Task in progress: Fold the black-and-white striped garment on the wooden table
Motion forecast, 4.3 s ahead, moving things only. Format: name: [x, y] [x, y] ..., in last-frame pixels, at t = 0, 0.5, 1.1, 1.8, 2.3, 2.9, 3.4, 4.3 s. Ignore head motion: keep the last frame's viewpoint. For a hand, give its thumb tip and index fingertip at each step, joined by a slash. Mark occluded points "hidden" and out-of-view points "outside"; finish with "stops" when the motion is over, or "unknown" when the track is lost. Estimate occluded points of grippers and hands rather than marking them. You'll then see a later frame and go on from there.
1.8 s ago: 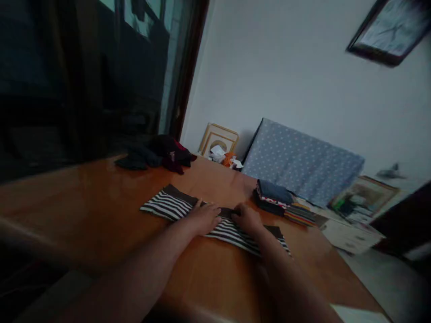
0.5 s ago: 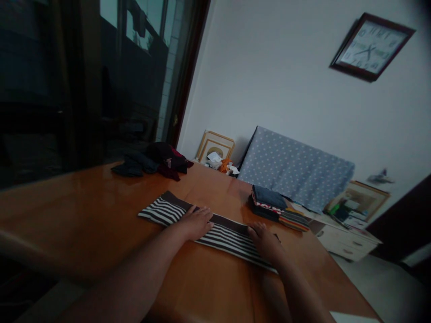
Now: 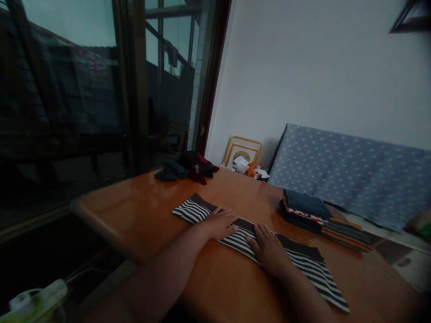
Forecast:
left hand: [238, 229]/[240, 220] [223, 207]/[223, 202] [213, 214]/[211, 206] [203, 210]/[200, 200] [232, 213]/[233, 208] [246, 224]/[245, 221] [258, 238]/[256, 227] [258, 238]/[256, 226]
right hand: [249, 240]/[255, 227] [247, 241]/[254, 227] [248, 240]/[254, 227] [248, 240]/[254, 227] [248, 238]/[255, 226] [261, 232]/[262, 224] [261, 236]/[260, 229] [286, 229]/[288, 234]

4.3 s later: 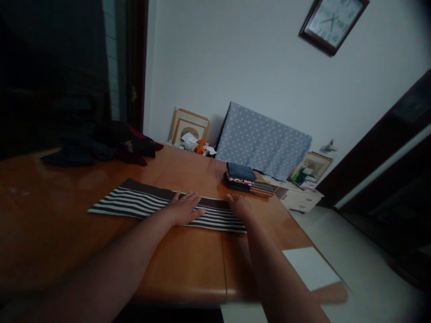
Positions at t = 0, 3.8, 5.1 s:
black-and-white striped garment: [189, 207] [180, 207] [168, 206]
right hand: [227, 196]/[228, 199] [223, 196]/[228, 197] [202, 204]/[205, 205]

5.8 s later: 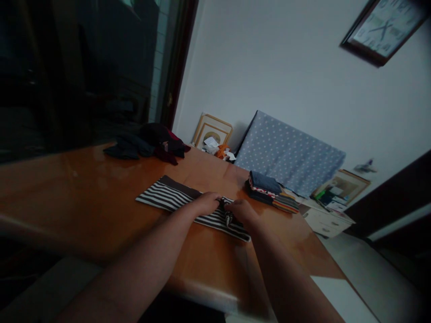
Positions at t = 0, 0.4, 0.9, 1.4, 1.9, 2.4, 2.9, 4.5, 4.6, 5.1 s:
black-and-white striped garment: [199, 207] [198, 207] [196, 205] [201, 207] [205, 210] [206, 209] [207, 209] [200, 210] [202, 210] [217, 213]
left hand: [219, 203]/[225, 204] [220, 198]/[222, 202] [220, 197]/[221, 200] [224, 198]/[221, 204] [218, 184]/[218, 188] [250, 212]/[245, 205] [227, 197]/[224, 202] unknown
right hand: [226, 207]/[229, 211] [235, 201]/[232, 203] [219, 213]/[220, 202] [263, 202]/[256, 203] [251, 207]/[248, 207] [254, 210]/[250, 209] [250, 208]/[248, 208] [248, 213]/[246, 214] stops

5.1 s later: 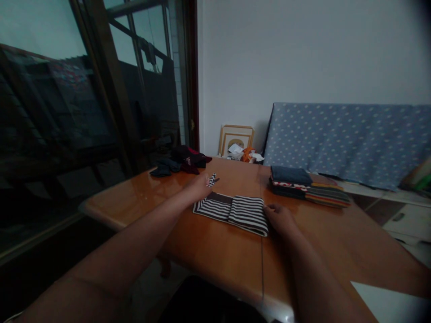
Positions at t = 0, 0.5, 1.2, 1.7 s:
left hand: [209, 190]/[207, 187] [226, 209]/[226, 206] [226, 207]/[226, 198] [228, 210]/[228, 199]

